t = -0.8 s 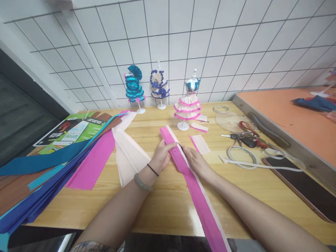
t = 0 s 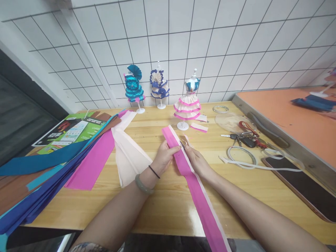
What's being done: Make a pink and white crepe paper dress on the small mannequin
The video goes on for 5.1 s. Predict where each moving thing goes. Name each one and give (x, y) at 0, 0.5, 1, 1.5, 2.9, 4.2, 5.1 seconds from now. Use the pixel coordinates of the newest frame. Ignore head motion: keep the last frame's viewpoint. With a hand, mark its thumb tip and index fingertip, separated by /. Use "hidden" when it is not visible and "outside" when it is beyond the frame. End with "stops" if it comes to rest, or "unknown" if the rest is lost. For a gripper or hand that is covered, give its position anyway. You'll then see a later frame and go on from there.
left hand: (183, 147)/(178, 141) (183, 147)/(178, 141) (183, 147)/(178, 141) (183, 147)/(178, 141) (183, 147)/(177, 142) (177, 142)/(172, 139) (182, 146)/(177, 140)

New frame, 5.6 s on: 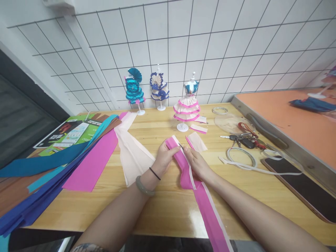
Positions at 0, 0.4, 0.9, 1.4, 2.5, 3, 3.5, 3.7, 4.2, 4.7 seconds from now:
long pink and white crepe paper strip: (200, 194) (200, 193) (201, 193) (200, 194) (201, 194) (201, 194) (199, 188) (196, 184) (188, 193) (189, 190)
yellow and black thread snips: (184, 151) (183, 152) (184, 151) (184, 151) (184, 151) (184, 151) (193, 156) (200, 152) (211, 141) (217, 127)
left hand: (181, 148)/(177, 144) (178, 145)/(173, 136) (180, 146)/(174, 136) (181, 147)/(175, 137) (182, 149)/(177, 138) (178, 145)/(173, 135) (166, 139)/(162, 130) (161, 137)/(158, 129) (153, 134)/(150, 129) (161, 137)/(156, 129)
right hand: (183, 146)/(184, 158) (183, 147)/(184, 158) (184, 146)/(181, 156) (185, 146)/(181, 156) (184, 147)/(182, 156) (185, 146)/(182, 157) (190, 142)/(189, 160) (197, 137)/(193, 153) (211, 131)/(212, 144) (218, 125)/(211, 131)

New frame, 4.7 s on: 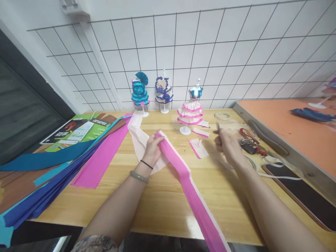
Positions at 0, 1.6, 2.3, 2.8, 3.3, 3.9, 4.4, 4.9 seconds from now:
long pink and white crepe paper strip: (190, 191) (201, 194) (202, 195) (201, 194) (201, 195) (201, 195) (200, 195) (192, 192)
yellow and black thread snips: (219, 131) hidden (188, 163) (188, 161) (188, 162) (188, 161) (188, 161) (187, 159)
left hand: (164, 138)/(160, 131) (172, 142)/(169, 132) (181, 148)/(174, 134) (181, 148)/(175, 134) (183, 150)/(177, 136) stops

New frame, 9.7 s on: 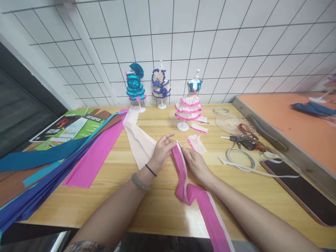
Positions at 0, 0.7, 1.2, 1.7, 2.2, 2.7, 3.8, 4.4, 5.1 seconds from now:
yellow and black thread snips: (184, 154) (183, 154) (185, 154) (189, 155) (190, 160) (189, 156) (185, 153) (205, 139) (239, 162)
left hand: (177, 143)/(175, 134) (178, 144)/(175, 134) (177, 143)/(173, 132) (178, 144)/(173, 131) (176, 144)/(173, 132) (178, 145)/(174, 133) (180, 146)/(177, 134) (178, 145)/(175, 133) (171, 138)/(167, 126)
right hand: (182, 147)/(183, 159) (182, 149)/(183, 160) (182, 149)/(184, 160) (184, 148)/(186, 161) (186, 146)/(180, 160) (185, 147)/(185, 166) (183, 148)/(185, 159) (208, 130)/(201, 136) unknown

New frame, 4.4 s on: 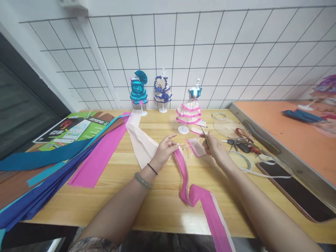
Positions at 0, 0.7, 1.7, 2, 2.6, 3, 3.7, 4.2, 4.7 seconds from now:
long pink and white crepe paper strip: (195, 193) (196, 190) (201, 163) (211, 150) (221, 137) (263, 129) (222, 158) (223, 152) (240, 190)
yellow and black thread snips: (206, 139) (235, 155) stops
left hand: (180, 146)/(176, 135) (174, 139)/(169, 129) (201, 186)/(207, 183) (196, 182)/(201, 169) (196, 191)/(197, 180) (193, 193)/(200, 177) (171, 139)/(171, 138) (164, 135)/(163, 134) (183, 147)/(181, 145)

